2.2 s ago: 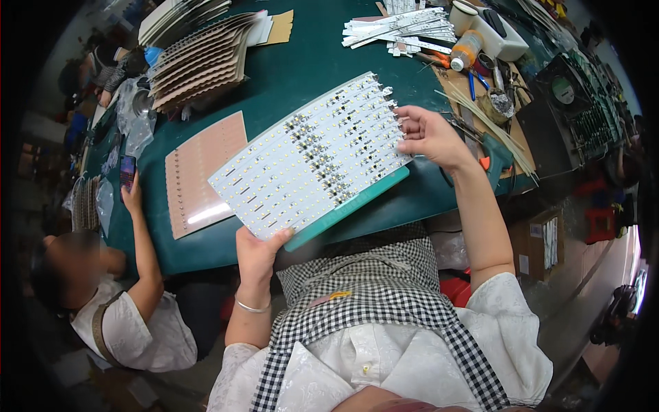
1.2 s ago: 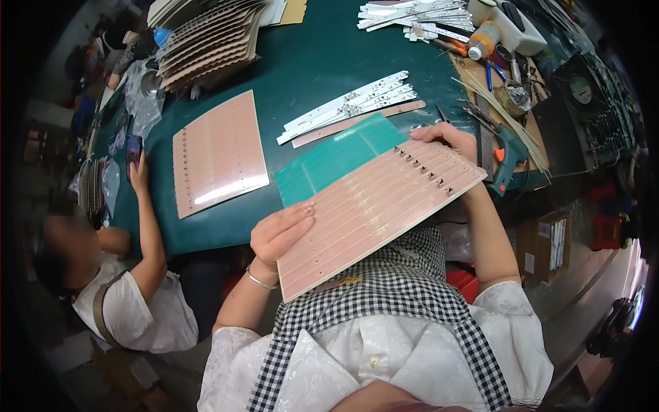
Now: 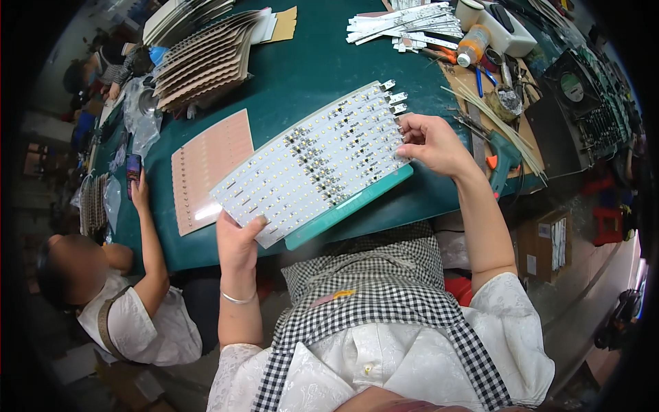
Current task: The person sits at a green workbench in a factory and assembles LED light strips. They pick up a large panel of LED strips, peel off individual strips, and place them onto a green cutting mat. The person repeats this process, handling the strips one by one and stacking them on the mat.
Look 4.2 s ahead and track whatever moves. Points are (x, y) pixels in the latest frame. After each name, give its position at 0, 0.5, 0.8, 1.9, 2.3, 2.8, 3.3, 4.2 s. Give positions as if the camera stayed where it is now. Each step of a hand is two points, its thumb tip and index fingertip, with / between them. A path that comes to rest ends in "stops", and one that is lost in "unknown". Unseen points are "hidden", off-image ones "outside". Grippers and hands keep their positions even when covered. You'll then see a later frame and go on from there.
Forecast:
white LED strip panel with pink back: (314, 165) (317, 169) (332, 181) (364, 230) (199, 144) (286, 159) (319, 172) (356, 222)
left hand: (269, 216)/(253, 190) (282, 217)/(266, 195) (286, 232)/(274, 219) (304, 253)/(308, 245) (201, 233)/(183, 224) (253, 230)/(235, 208) (281, 221)/(266, 197) (300, 240)/(299, 236)
right hand: (399, 152)/(397, 137) (408, 156)/(405, 136) (410, 158)/(415, 143) (412, 162)/(413, 150) (410, 135)/(409, 133) (401, 107)/(399, 102) (401, 157)/(404, 149) (407, 160)/(406, 149)

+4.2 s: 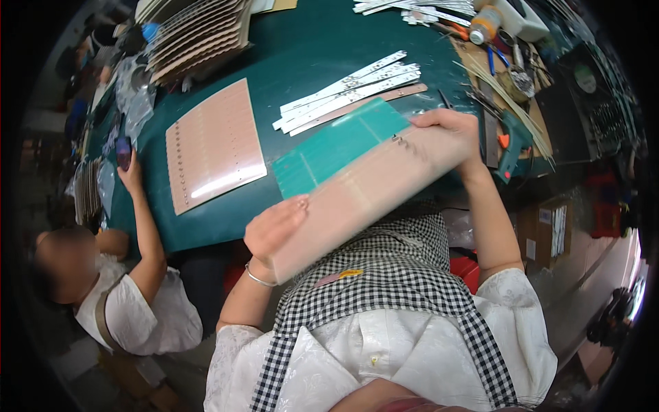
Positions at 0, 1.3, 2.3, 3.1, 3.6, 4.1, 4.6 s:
white LED strip panel with pink back: (366, 196) (328, 149) (348, 164) (194, 110) (332, 154) (334, 153) (346, 157)
white LED strip: hidden hidden hidden (341, 136) (340, 93) stops
left hand: (306, 215)/(304, 210) (281, 191)/(265, 163) (297, 206)/(291, 200) (199, 206)/(176, 195) (286, 197)/(272, 178) (293, 197)/(281, 180) (297, 206)/(287, 191)
right hand: (420, 132)/(418, 120) (409, 126)/(410, 111) (418, 131)/(415, 112) (412, 92)/(411, 86) (417, 116)/(408, 96) (417, 128)/(412, 101) (421, 130)/(424, 114)

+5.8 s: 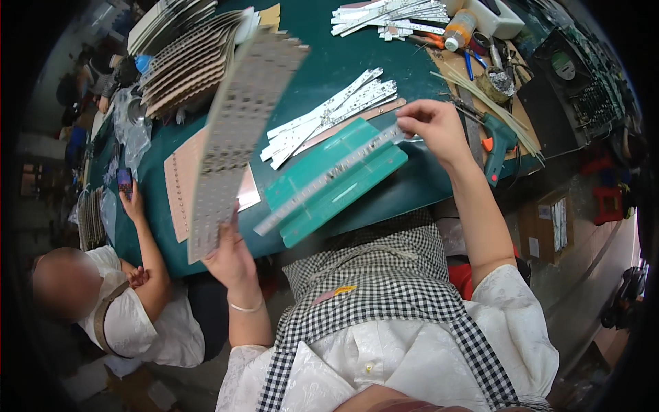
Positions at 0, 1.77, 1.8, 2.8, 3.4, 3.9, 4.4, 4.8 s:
white LED strip panel with pink back: (232, 144) (337, 185) (336, 185) (205, 141) (325, 181) (330, 183) (344, 183) (345, 186)
white LED strip: (332, 175) (313, 99) stops
white LED strip: hidden hidden hidden (329, 166) (311, 111) stops
left hand: (229, 224)/(211, 208) (290, 229)/(281, 221) (290, 230)/(282, 223) (213, 224)/(205, 215) (287, 226)/(279, 213) (283, 222)/(276, 209) (289, 231)/(285, 225) (287, 229)/(286, 227)
right hand: (397, 121)/(395, 114) (401, 144)/(396, 118) (402, 144)/(398, 119) (399, 114)/(399, 109) (390, 132)/(379, 106) (401, 146)/(387, 117) (406, 137)/(403, 126) (404, 137)/(403, 130)

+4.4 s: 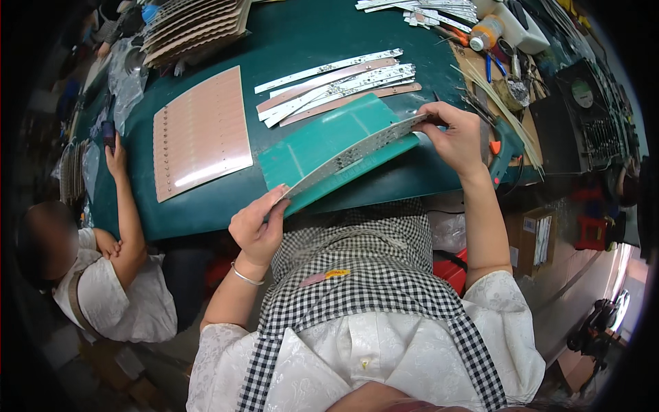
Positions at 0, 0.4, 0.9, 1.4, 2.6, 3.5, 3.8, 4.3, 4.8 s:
white LED strip panel with pink back: (350, 157) (350, 161) (245, 95) (339, 161) (351, 157) (343, 163) (343, 162) (297, 86) (253, 101)
white LED strip: hidden hidden hidden hidden hidden hidden hidden (336, 146) (339, 84)
left hand: (282, 200)/(279, 193) (280, 198)/(281, 195) (204, 187)/(200, 183) (282, 194)/(276, 182) (285, 198)/(293, 187) (320, 179)/(325, 166) (321, 174)/(327, 164) (260, 157)/(258, 150) (239, 178)/(236, 170)
right hand: (421, 123)/(420, 111) (418, 123)/(418, 115) (407, 68)/(407, 64) (408, 126)/(401, 107) (425, 126)/(429, 119) (377, 151)/(373, 144) (379, 155)/(373, 143) (403, 120)/(400, 109) (403, 71)/(402, 55)

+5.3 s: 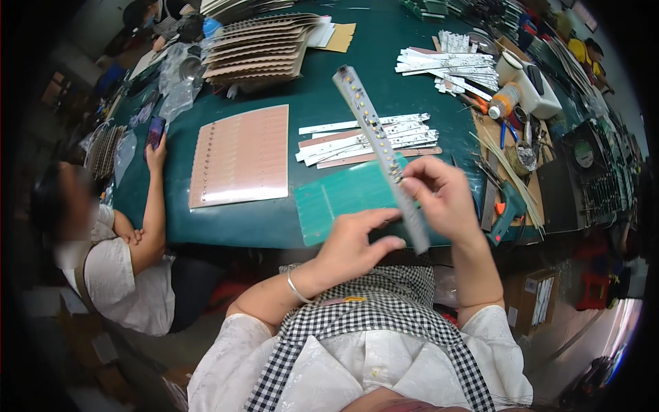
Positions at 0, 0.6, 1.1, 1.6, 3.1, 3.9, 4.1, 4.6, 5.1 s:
white LED strip panel with pink back: (383, 154) (345, 217) (357, 212) (371, 212) (320, 193) (375, 133) (374, 136) hidden hidden
thin beige panel edge strip: hidden hidden hidden hidden hidden (278, 213) (286, 202) (404, 156) (499, 167)
left hand: (387, 232)/(389, 213) (315, 232)/(315, 223) (311, 230)/(311, 224) (311, 237)/(315, 225) (311, 197)/(315, 192) (251, 174)/(261, 175) (262, 166)/(271, 167) (337, 177)/(342, 167) (241, 205)/(229, 196)
right hand: (406, 184)/(406, 177) (380, 204)/(376, 200) (411, 193)/(400, 190) (424, 201)/(421, 192) (374, 220)/(372, 219) (378, 128)/(373, 132) (351, 145)/(339, 151) (454, 212)/(447, 197) (492, 171)/(491, 162)

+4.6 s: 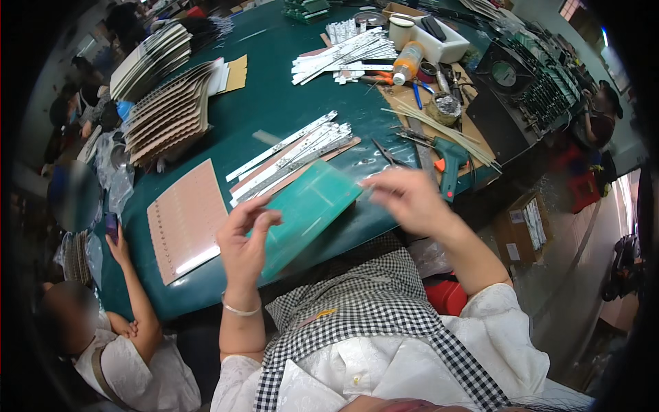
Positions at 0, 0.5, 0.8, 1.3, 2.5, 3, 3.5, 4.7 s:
white LED strip panel with pink back: (188, 219) (188, 219) (188, 219) (189, 217) (222, 134) (262, 165) (259, 175) (368, 277)
thin beige panel edge strip: (314, 165) (421, 128) hidden hidden hidden hidden hidden hidden
left hand: (260, 212)/(262, 201) (204, 267)/(191, 262) (206, 269)/(178, 262) (177, 283)/(174, 276) (254, 234)/(231, 214) (253, 237)/(242, 217) (254, 248)/(243, 230) (285, 284)/(286, 272)
right hand: (385, 194)/(371, 183) (415, 135)/(410, 128) (254, 189)/(246, 184) (212, 251)/(200, 240) (331, 157)/(344, 107) (354, 161)/(348, 143) (353, 170)/(347, 153) (372, 188)/(369, 167)

